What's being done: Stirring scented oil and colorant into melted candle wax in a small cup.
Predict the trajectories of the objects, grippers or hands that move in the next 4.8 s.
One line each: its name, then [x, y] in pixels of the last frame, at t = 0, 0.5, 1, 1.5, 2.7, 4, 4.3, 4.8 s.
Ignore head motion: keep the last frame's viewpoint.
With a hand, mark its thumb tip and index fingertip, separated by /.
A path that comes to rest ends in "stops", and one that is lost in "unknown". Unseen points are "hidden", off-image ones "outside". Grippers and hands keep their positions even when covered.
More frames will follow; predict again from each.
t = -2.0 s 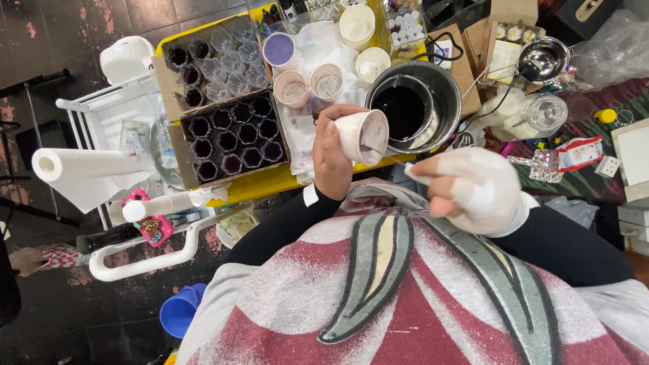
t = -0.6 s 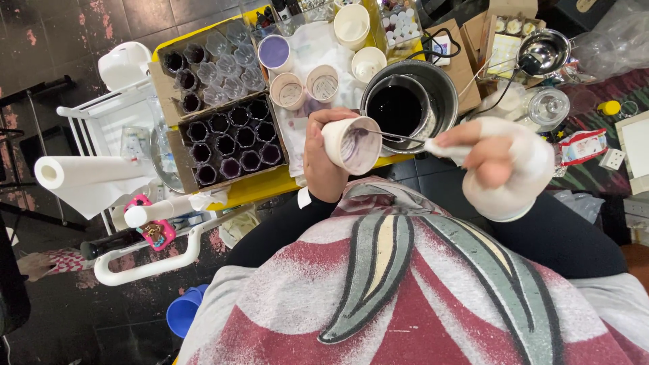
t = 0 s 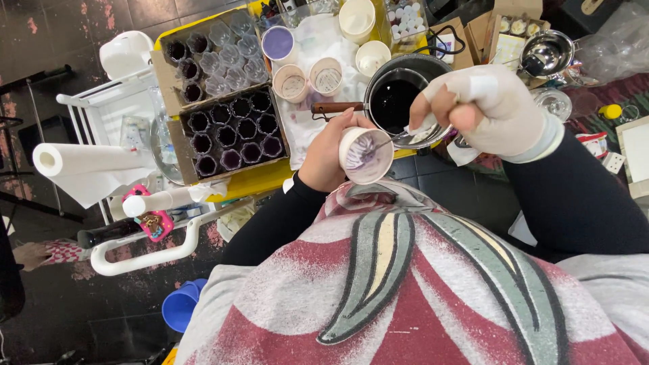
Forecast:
white paper cup with purple wax residue: [366, 155] [357, 148] [361, 149] [355, 143] [367, 136] stops
thin metal spatula with white handle: [401, 135] [399, 139] [405, 145] [430, 136] [400, 153] [432, 147] [425, 144] [421, 152]
left hand: [348, 110]/[371, 130] [331, 116]/[357, 120] [333, 115]/[364, 122] [321, 112]/[356, 115] [345, 117]/[364, 117] [340, 116]/[361, 117] [343, 121]/[372, 118] [342, 114]/[368, 115]
right hand: [456, 128]/[450, 123] [470, 95]/[448, 116] [461, 159]/[455, 148] [540, 122]/[491, 130] [420, 189]/[433, 169] [517, 177]/[491, 158] [500, 184]/[474, 160] [469, 156]/[462, 162]

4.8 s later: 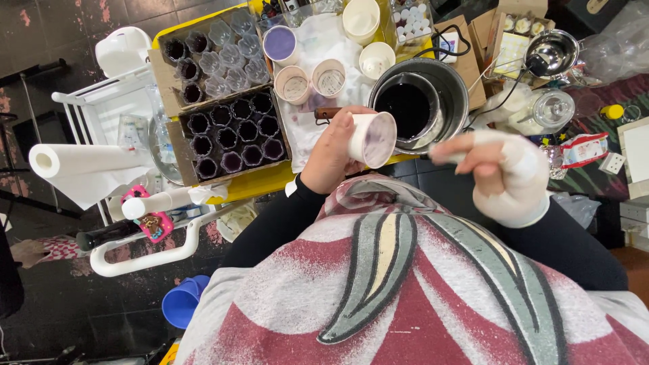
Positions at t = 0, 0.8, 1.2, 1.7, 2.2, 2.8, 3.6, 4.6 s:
white paper cup with purple wax residue: [372, 139] [367, 137] [369, 142] [365, 141] [359, 139] [359, 147] [334, 139] [334, 141]
thin metal spatula with white handle: [426, 153] [432, 153] [417, 145] [406, 158] [390, 163] [394, 151] [438, 107] [438, 102]
left hand: [347, 113]/[372, 115] [344, 117]/[365, 114] [344, 118]/[369, 124] [326, 118]/[362, 113] [323, 109]/[363, 106] [328, 110]/[371, 119] [306, 124]/[333, 116] [307, 127]/[335, 119]
right hand: [474, 158]/[467, 164] [485, 164]/[477, 165] [458, 155]/[459, 164] [451, 160]/[442, 164] [417, 188]/[420, 190] [418, 177]/[426, 173] [467, 86]/[458, 98] [472, 73]/[461, 85]

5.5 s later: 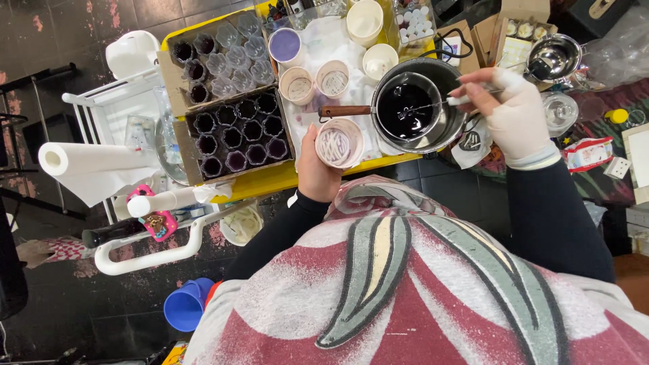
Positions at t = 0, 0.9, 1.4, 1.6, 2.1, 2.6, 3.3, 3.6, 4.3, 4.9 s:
white paper cup with purple wax residue: [339, 143] [335, 142] [336, 141] [337, 140] [367, 142] [380, 138] [373, 145] [369, 145] [367, 149] [364, 147]
thin metal spatula with white handle: [443, 102] [460, 87] [481, 88] [472, 95] [506, 89] [435, 132] [411, 151] [403, 157] [404, 163] [398, 165]
left hand: [312, 127]/[341, 120] [307, 125]/[335, 119] [309, 125]/[336, 119] [309, 125]/[337, 119] [341, 124]/[361, 111] [356, 118]/[384, 131] [349, 123]/[375, 133] [346, 123]/[369, 137] [348, 127]/[366, 133] [344, 127]/[362, 135]
right hand: [474, 82]/[466, 77] [497, 65]/[491, 59] [523, 56]/[517, 43] [514, 69]/[509, 57] [602, 92]/[559, 88] [484, 189]/[475, 164] [440, 186]/[442, 170] [431, 185]/[427, 171] [438, 178]/[433, 173] [425, 202]/[423, 184]

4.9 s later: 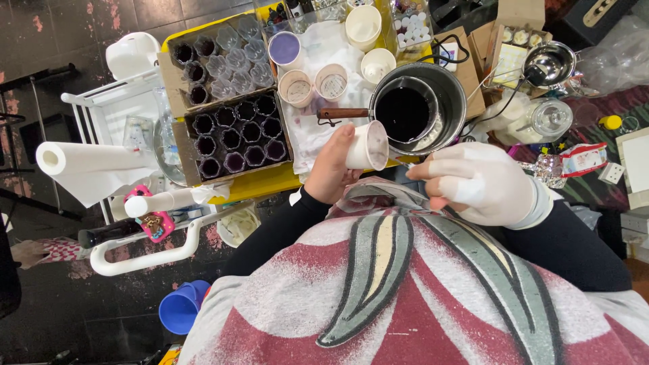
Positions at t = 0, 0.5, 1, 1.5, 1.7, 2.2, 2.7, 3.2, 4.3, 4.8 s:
white paper cup with purple wax residue: [367, 146] [368, 149] [371, 152] [370, 153] [366, 153] [369, 153] [365, 156] [366, 167] [361, 145] [358, 140]
thin metal spatula with white handle: [402, 163] [418, 153] [409, 157] [419, 141] [409, 153] [430, 145] [415, 142] [402, 152] [417, 138] [425, 138]
left hand: [347, 126]/[365, 134] [348, 127]/[366, 134] [349, 129]/[371, 135] [345, 125]/[373, 138] [345, 126]/[369, 136] [348, 126]/[370, 136] [347, 131]/[377, 134] [358, 134]/[384, 144] [344, 118]/[370, 113] [338, 119]/[359, 106]
right hand: [428, 201]/[426, 183] [445, 176]/[455, 170] [431, 190]/[442, 178] [454, 169]/[461, 156] [434, 199]/[448, 179] [489, 160]/[476, 157] [446, 154]/[456, 146] [435, 151]/[439, 154] [470, 141]/[456, 142] [489, 139]/[469, 142]

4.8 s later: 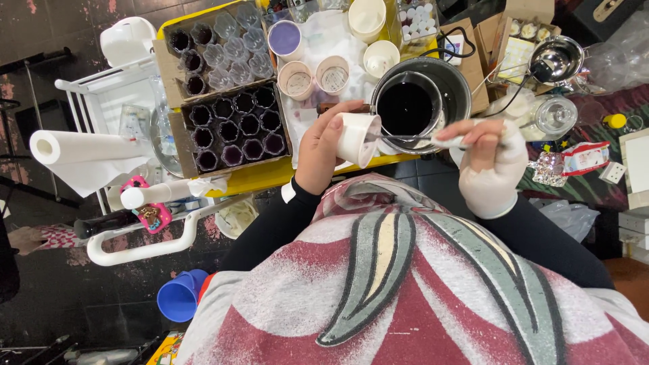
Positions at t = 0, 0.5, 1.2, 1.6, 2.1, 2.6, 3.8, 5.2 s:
white paper cup with purple wax residue: [358, 139] [358, 134] [358, 125] [355, 133] [358, 137] [351, 135] [355, 133] [359, 140]
thin metal spatula with white handle: [426, 138] [421, 151] [427, 139] [420, 142] [407, 152] [421, 135] [438, 127] [420, 143]
left hand: [338, 118]/[360, 105] [338, 122]/[357, 101] [328, 119]/[347, 93] [322, 136]/[345, 107] [336, 133]/[349, 112] [320, 132]/[341, 110] [319, 130]/[343, 102] [333, 119]/[358, 96]
right hand: [491, 140]/[471, 143] [489, 156]/[468, 155] [484, 154]/[473, 149] [472, 148]/[462, 151] [444, 159]/[441, 161] [475, 135]/[460, 143] [509, 140]/[490, 140] [470, 166]/[462, 161]

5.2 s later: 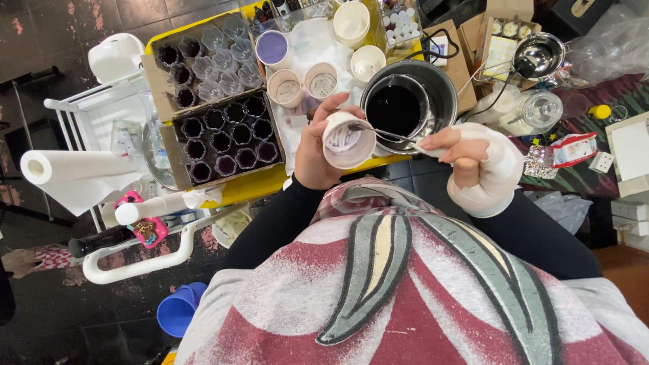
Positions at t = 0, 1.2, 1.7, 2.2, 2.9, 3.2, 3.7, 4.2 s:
thin metal spatula with white handle: [408, 140] [421, 124] [391, 142] [413, 128] [387, 134] [393, 147] [386, 162] [400, 138]
left hand: [322, 120]/[346, 96] [328, 114]/[356, 115] [324, 115]/[353, 118] [328, 115]/[356, 116] [317, 117]/[346, 123] [314, 122]/[338, 118] [319, 133]/[337, 109] [309, 124]/[335, 113]
right hand: [457, 161]/[449, 157] [490, 124]/[470, 122] [440, 134]/[429, 143] [477, 127]/[460, 126] [444, 108]/[427, 119] [441, 152]/[432, 154] [429, 166]/[425, 166] [453, 147]/[437, 147]

